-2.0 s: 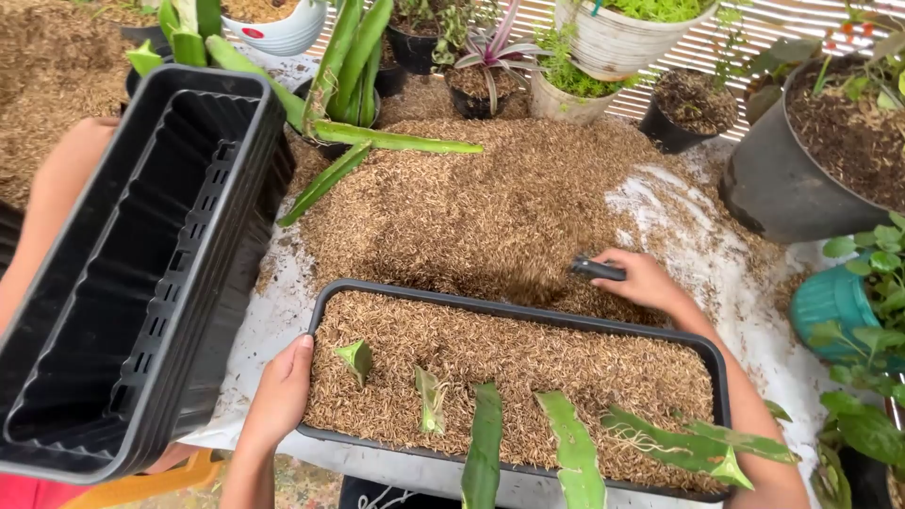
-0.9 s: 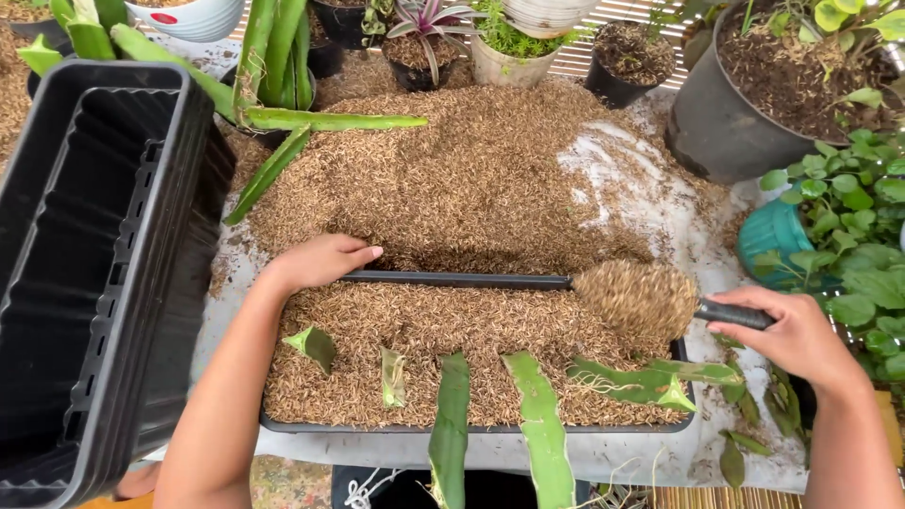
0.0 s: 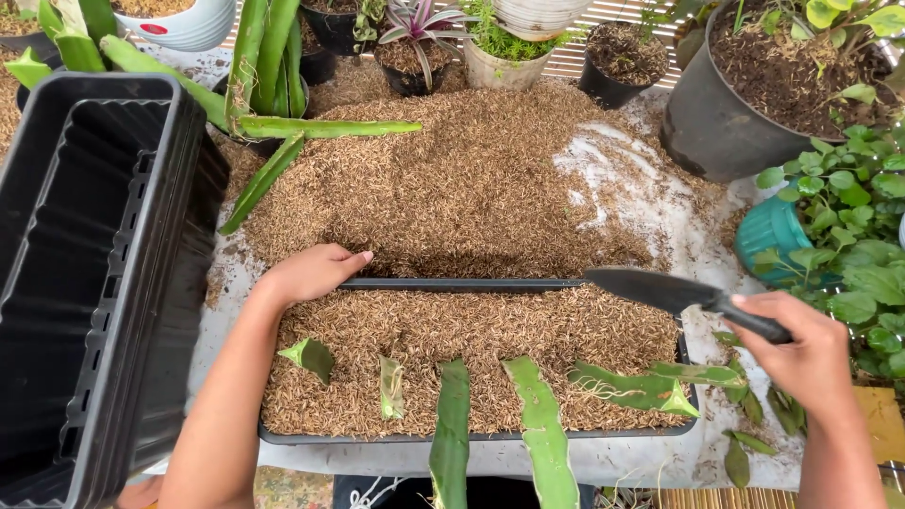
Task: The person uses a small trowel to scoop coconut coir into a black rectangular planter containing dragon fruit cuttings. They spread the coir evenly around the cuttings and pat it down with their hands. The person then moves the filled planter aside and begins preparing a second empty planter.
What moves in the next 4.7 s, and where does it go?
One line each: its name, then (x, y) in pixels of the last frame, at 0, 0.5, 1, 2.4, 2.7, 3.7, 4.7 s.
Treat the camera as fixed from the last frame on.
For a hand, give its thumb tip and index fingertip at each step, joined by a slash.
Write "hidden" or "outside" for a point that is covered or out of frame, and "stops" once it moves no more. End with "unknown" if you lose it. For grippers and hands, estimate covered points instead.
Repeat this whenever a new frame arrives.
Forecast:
small black trowel: (686, 296) (659, 286) (702, 299) (525, 248) (564, 230) (556, 297) (605, 281)
left hand: (373, 253)/(340, 286) (372, 253)/(339, 284) (374, 254)/(338, 282) (373, 259)/(358, 289) (374, 256)/(348, 282) stops
right hand: (733, 326)/(734, 306) (700, 315)/(704, 289) (747, 334)/(751, 308) (541, 257)/(534, 243) (590, 243)/(579, 224) (612, 313)/(590, 287) (660, 311)/(650, 277)

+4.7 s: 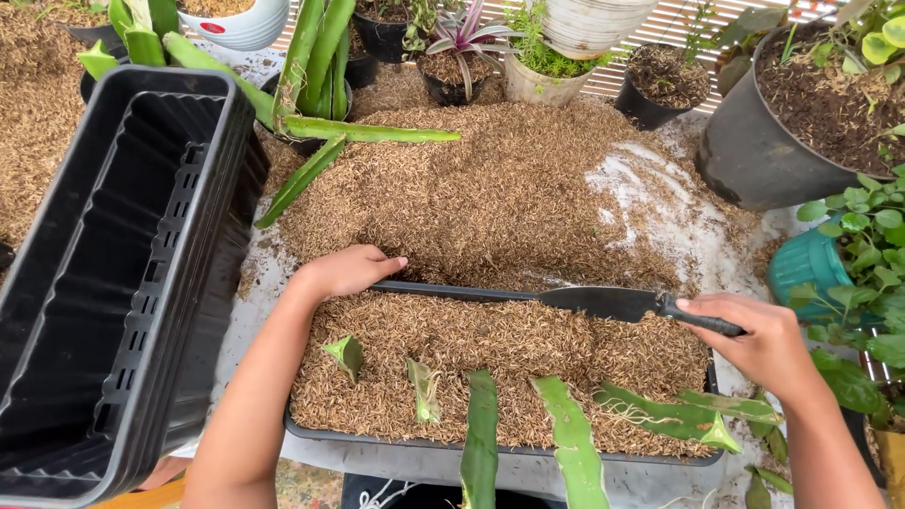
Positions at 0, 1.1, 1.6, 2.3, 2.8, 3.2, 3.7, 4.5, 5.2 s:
small black trowel: (636, 304) (619, 304) (671, 263) (571, 217) (584, 214) (592, 249) (520, 282) (542, 304) (555, 286)
right hand: (691, 338)/(684, 303) (673, 325)/(660, 301) (715, 307)/(715, 278) (586, 238)/(583, 223) (609, 231)/(602, 216) (626, 269)/(611, 248) (574, 304)/(554, 275) (599, 319)/(577, 290) (613, 306)/(596, 279)

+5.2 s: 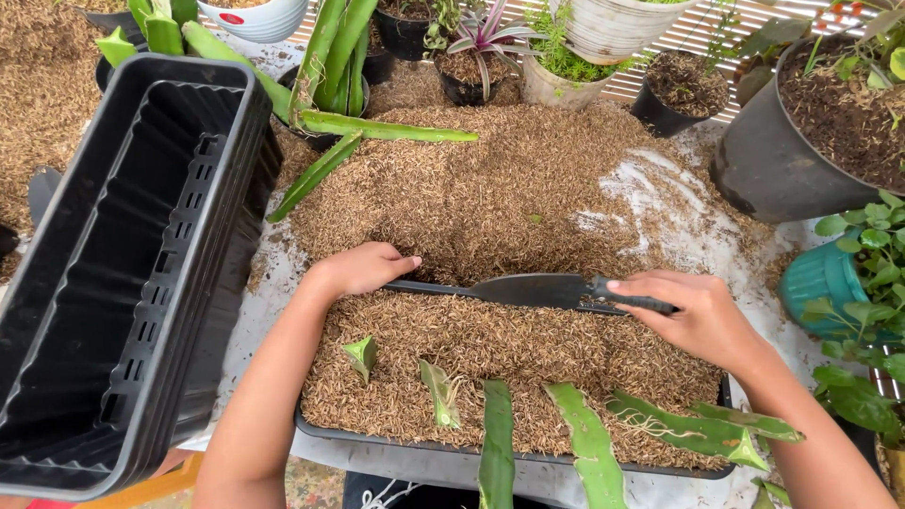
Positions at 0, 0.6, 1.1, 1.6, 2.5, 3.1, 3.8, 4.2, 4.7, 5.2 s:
small black trowel: (570, 293) (578, 270) (619, 256) (544, 251) (540, 242) (450, 279) (589, 214) (579, 224) (571, 229) (568, 232)
left hand: (421, 262)/(389, 281) (421, 261)/(389, 281) (420, 263)/(388, 284) (413, 270)/(393, 297) (413, 242)/(408, 260) (349, 220)/(394, 221) (429, 286)/(460, 313) (391, 324)/(428, 306) (370, 301)/(440, 294) (412, 259)/(481, 303)
right hand: (628, 314)/(613, 287) (632, 297)/(619, 271) (662, 274)/(649, 268) (564, 269)/(567, 260) (569, 264)/(573, 266) (499, 297)/(488, 277) (618, 273)/(626, 243) (616, 278)/(619, 248) (613, 279)/(613, 248) (612, 279)/(610, 249)

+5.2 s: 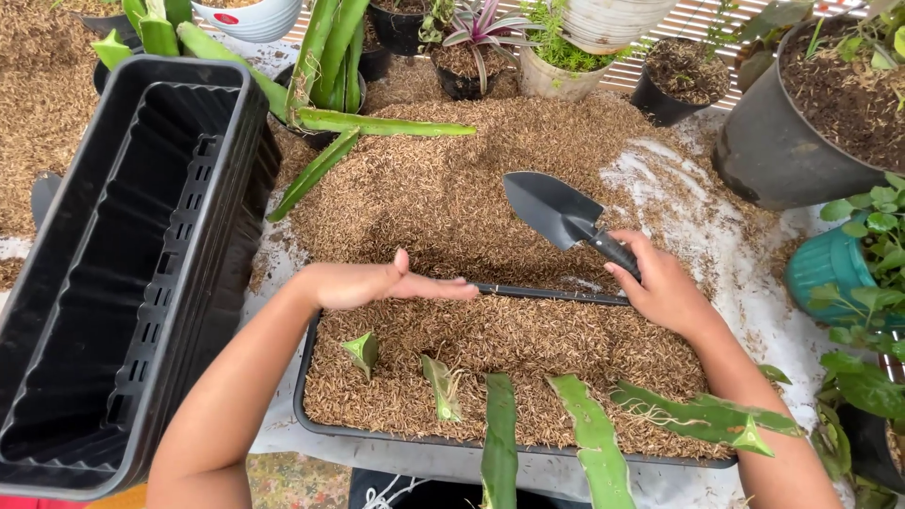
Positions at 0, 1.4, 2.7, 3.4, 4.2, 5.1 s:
small black trowel: (568, 222) (566, 223) (531, 235) (549, 264) (646, 234) (603, 249)
left hand: (408, 248)/(480, 294) (380, 295)/(431, 320) (481, 275)/(474, 291) (480, 224)/(485, 189) (530, 324)/(556, 317) (531, 334)/(566, 308)
right hand: (613, 268)/(611, 238) (613, 268)/(609, 240) (562, 252)/(556, 240) (608, 277)/(587, 270) (678, 275)/(686, 246) (650, 281)/(648, 255)

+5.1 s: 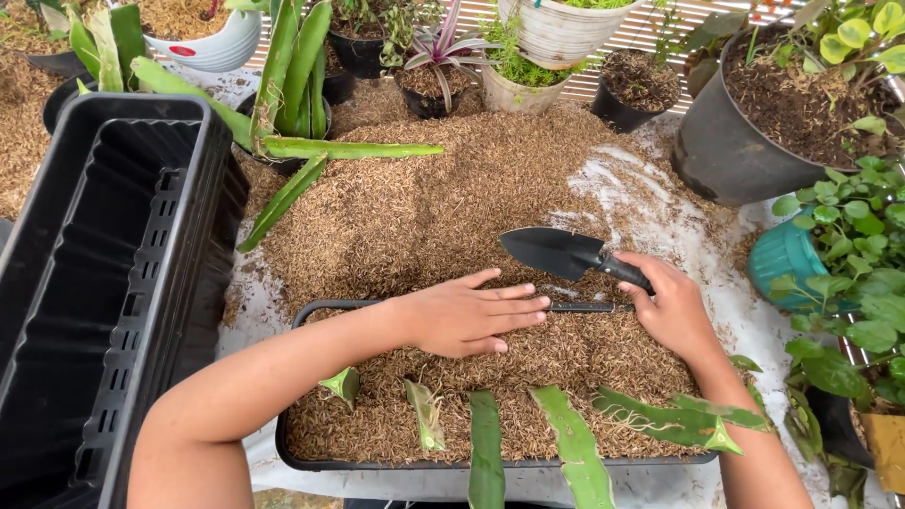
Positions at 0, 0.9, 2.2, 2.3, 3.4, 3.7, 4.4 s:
small black trowel: (575, 256) (574, 254) (571, 253) (572, 252) (619, 230) (563, 254) (512, 252)
left hand: (510, 348)/(544, 318) (455, 314)/(494, 326) (504, 340)/(538, 329) (509, 348)/(539, 334) (424, 205)/(394, 169) (416, 232)/(385, 209) (424, 232)/(407, 214)
right hand: (622, 284)/(618, 259) (622, 284)/(616, 257) (620, 283)/(615, 256) (621, 284)/(614, 256) (667, 267)/(657, 244) (608, 271)/(597, 260) (572, 266)/(552, 264)

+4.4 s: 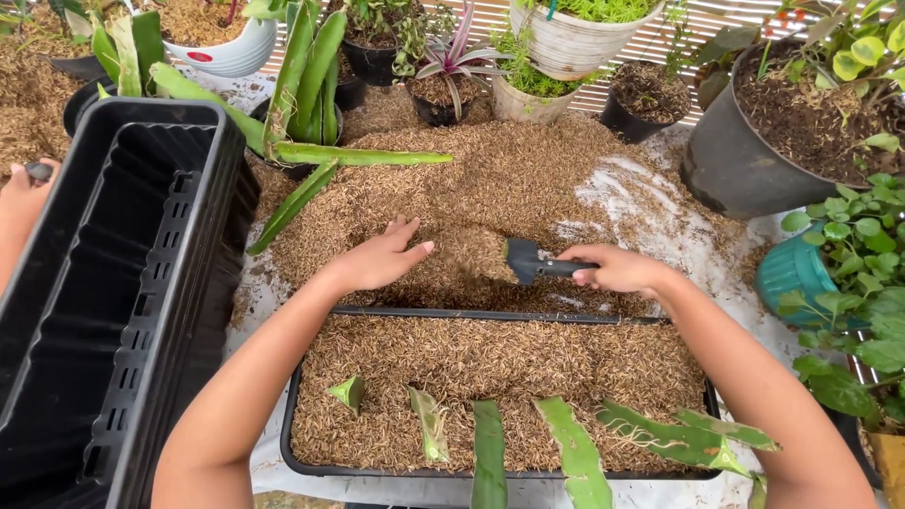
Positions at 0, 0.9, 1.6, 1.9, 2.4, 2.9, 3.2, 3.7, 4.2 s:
small black trowel: (520, 260) (576, 262) (537, 294) stops
light green dragon fruit cutting: (577, 454) (577, 454) (577, 454) (577, 454) (577, 454) (577, 454) (577, 454) (577, 454) (587, 483)
left hand: (434, 239)/(418, 220) (433, 257)/(449, 237) (367, 284)/(390, 263) (347, 301)/(369, 269) (447, 347)/(466, 318) (501, 382)/(531, 345) (500, 373)/(539, 356) (403, 308)/(432, 274) outside
right hand: (581, 276)/(560, 272) (644, 276)/(618, 251) (569, 359)/(532, 332) (604, 353)/(570, 320) (581, 360)/(548, 333) (624, 365)/(594, 331) (652, 359)/(625, 323) (781, 393)/(763, 381) (568, 499)/(618, 475)

